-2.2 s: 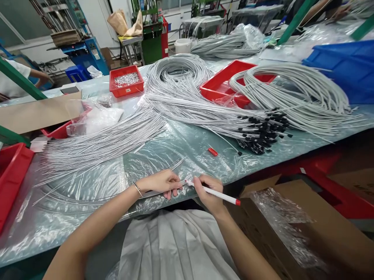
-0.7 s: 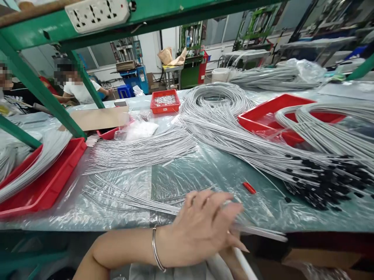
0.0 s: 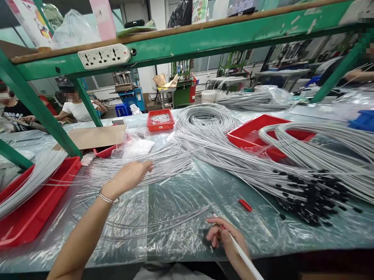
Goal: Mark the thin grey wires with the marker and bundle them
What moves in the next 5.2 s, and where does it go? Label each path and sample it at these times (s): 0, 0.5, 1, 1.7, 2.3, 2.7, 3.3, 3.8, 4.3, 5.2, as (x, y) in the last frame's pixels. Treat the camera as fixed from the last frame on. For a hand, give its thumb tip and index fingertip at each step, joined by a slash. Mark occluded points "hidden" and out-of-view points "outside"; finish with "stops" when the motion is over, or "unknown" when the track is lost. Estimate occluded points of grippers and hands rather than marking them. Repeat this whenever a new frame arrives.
white marker with red end: (241, 254) (241, 249) (243, 251) (260, 230) (247, 248) (242, 251) (245, 262) (257, 251) (254, 257) (255, 262)
small bunch of thin grey wires: (126, 171) (123, 138) hidden hidden hidden hidden hidden hidden hidden hidden
small bunch of thin grey wires: (146, 232) (146, 232) (146, 232) (142, 231) (142, 238) (145, 240) (149, 238) (151, 231) (150, 217) (151, 215)
left hand: (151, 168)/(145, 173) (143, 135)/(146, 136) (172, 185)/(166, 186) (203, 224)/(201, 233) (208, 231)/(206, 239) (210, 228)/(205, 237) (214, 222)/(210, 231) (214, 233)/(206, 241) (209, 234)/(202, 239) (210, 236)/(203, 242)
right hand: (220, 229)/(207, 223) (219, 219)/(208, 219) (221, 218)/(209, 220) (236, 203)/(229, 196) (216, 224)/(222, 237) (216, 221)/(213, 230) (221, 226)/(220, 206) (231, 218)/(222, 226) (224, 228)/(229, 245) (225, 234)/(233, 253)

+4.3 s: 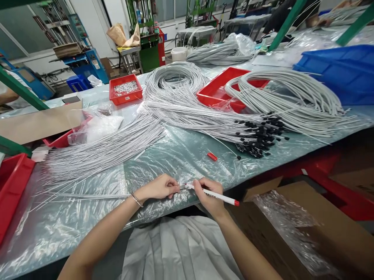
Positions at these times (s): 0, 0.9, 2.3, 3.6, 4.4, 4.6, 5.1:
white marker with red end: (216, 194) (216, 198) (236, 174) (213, 191) hidden hidden hidden
red marker cap: (212, 156) (212, 156) (202, 154) hidden (205, 152) stops
left hand: (183, 190)/(178, 196) (184, 191)/(179, 197) (201, 158)/(200, 158) (190, 186)/(191, 192) (144, 153)/(135, 134) (144, 154)/(136, 136) (139, 157)/(137, 152)
right hand: (194, 181)/(198, 192) (195, 186)/(201, 198) (232, 161)/(231, 175) (201, 180)/(182, 167) (182, 153)/(163, 149) (162, 150)/(144, 145) (151, 145)/(131, 135)

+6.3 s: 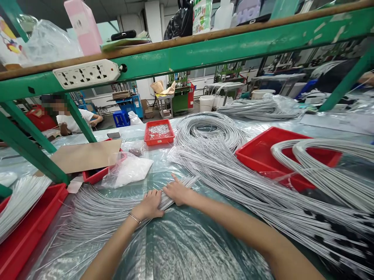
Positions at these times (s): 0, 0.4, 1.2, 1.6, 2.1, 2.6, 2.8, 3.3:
large bundle of thin grey wires: (134, 208) (133, 213) (134, 225) (133, 221) (132, 221) (140, 216) (167, 205) (170, 205)
left hand: (163, 213)/(161, 198) (159, 211)/(162, 200) (157, 225)/(163, 213) (159, 220)/(164, 206) (159, 225)/(164, 210) (157, 215)/(165, 205) (156, 211)/(162, 201) (160, 210)/(165, 201)
right hand: (175, 199)/(168, 191) (174, 205)/(170, 199) (197, 179)/(190, 168) (222, 207)/(219, 184) (204, 245)/(196, 236) (174, 212)/(168, 208) (173, 212)/(168, 208) (175, 213)/(170, 210)

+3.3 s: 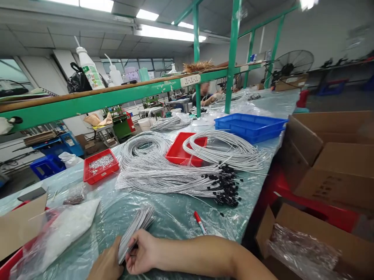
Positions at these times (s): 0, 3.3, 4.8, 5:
large bundle of thin grey wires: (127, 243) outside outside outside
left hand: (122, 259)/(125, 244) outside unknown
right hand: (133, 247)/(129, 248) outside unknown

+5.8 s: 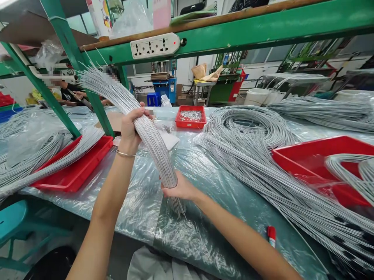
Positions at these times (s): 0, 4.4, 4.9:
large bundle of thin grey wires: (152, 140) (179, 211) (173, 188)
left hand: (144, 111)/(141, 111) (97, 221)/(109, 220) unknown
right hand: (162, 192)/(162, 184) (216, 275)/(191, 232) (184, 210)/(175, 176)

